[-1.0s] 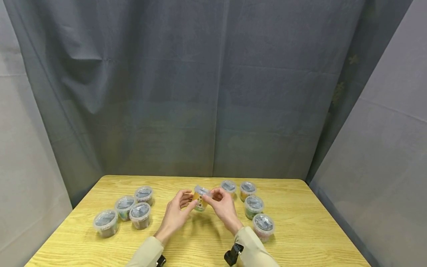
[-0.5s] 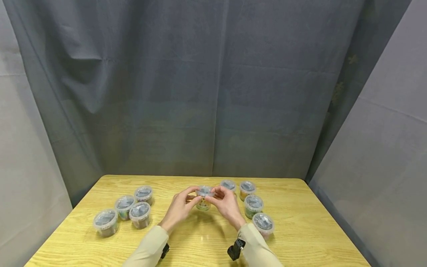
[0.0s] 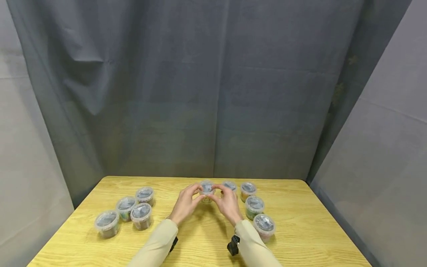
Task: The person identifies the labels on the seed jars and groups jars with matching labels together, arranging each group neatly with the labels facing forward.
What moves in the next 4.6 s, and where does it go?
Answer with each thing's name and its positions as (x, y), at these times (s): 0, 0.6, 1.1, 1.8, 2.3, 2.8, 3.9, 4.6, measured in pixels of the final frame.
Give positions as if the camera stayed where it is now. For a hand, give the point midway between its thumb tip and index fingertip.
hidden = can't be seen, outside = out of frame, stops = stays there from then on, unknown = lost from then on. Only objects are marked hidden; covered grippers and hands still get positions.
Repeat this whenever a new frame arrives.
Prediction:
left hand: (211, 192) (213, 191) (213, 191) (214, 189) (214, 188) (209, 188) (180, 197) (161, 206)
right hand: (216, 189) (217, 188) (221, 189) (223, 188) (222, 188) (217, 189) (194, 201) (173, 212)

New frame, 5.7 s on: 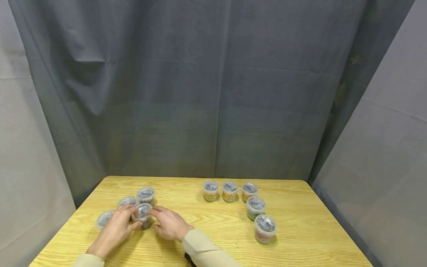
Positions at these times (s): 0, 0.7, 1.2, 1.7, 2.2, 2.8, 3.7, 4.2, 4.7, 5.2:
seed jar with purple label: (142, 216) (147, 219) (154, 211) (162, 207) (172, 200) (175, 200) (181, 202) stops
left hand: (149, 218) (153, 221) (160, 212) (169, 200) (176, 196) (182, 196) (187, 200) stops
right hand: (159, 218) (161, 217) (165, 208) (175, 202) (186, 196) (189, 195) (194, 196) stops

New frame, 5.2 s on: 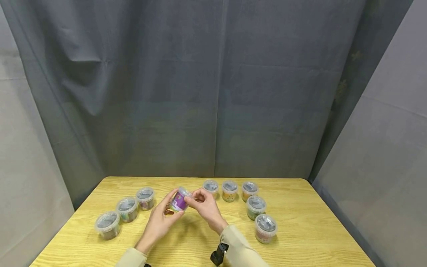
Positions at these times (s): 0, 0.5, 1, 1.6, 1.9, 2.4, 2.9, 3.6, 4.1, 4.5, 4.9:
seed jar with purple label: (180, 200) (182, 200) (184, 200) (186, 200) (188, 200) (195, 201) (206, 207) (228, 223) (235, 226) (237, 228) (238, 229)
left hand: (188, 198) (188, 198) (191, 199) (194, 200) (195, 199) (202, 196) (212, 200) (230, 221) (237, 228) (240, 231) (241, 231)
right hand: (195, 197) (197, 196) (198, 197) (200, 197) (202, 197) (209, 199) (217, 205) (237, 221) (244, 227) (249, 231) (248, 230)

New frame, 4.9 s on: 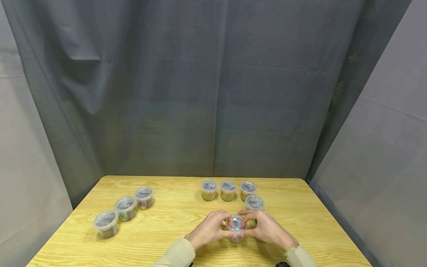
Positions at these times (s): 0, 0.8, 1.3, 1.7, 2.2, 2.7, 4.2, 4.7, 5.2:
seed jar with teal-green label: (126, 208) (126, 208) (126, 208) (126, 208) (126, 208) (127, 209) (141, 210) (155, 205) (165, 202)
left hand: (239, 230) (226, 216) (203, 208) (187, 209) (165, 207) (141, 203) (150, 209) (162, 204) (173, 196)
right hand: (246, 229) (233, 219) (214, 220) (194, 222) (179, 224) (162, 219) (157, 206) (167, 200) (178, 197)

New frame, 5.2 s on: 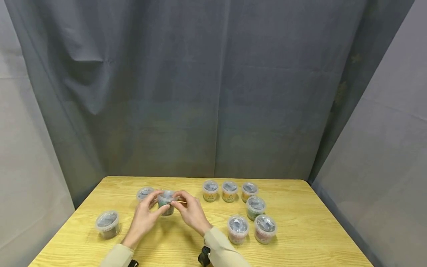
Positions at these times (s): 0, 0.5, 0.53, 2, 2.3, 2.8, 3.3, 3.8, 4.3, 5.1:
seed jar with teal-green label: (166, 202) (173, 199) (174, 199) (186, 198) (187, 198) (189, 198) (190, 197) (195, 198) (197, 198) (216, 201)
left hand: (174, 197) (179, 194) (179, 195) (194, 197) (195, 197) (197, 197) (199, 197) (202, 196) (205, 195) (218, 192)
right hand: (179, 198) (188, 193) (188, 193) (200, 196) (202, 194) (203, 193) (204, 193) (207, 193) (211, 191) (225, 195)

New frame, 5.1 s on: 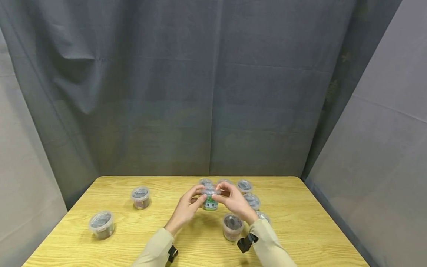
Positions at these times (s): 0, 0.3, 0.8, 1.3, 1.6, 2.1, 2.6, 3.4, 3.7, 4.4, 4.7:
seed jar with teal-green label: (211, 199) (216, 198) (226, 202) (228, 204) stops
left hand: (213, 190) (220, 193) (230, 200) (232, 205) (232, 207) (232, 205) (225, 197) (201, 199) (189, 200) (155, 207) (138, 209)
right hand: (220, 193) (227, 194) (236, 200) (238, 205) (239, 205) (238, 204) (231, 198) (203, 205) (193, 209) (170, 215) (157, 218)

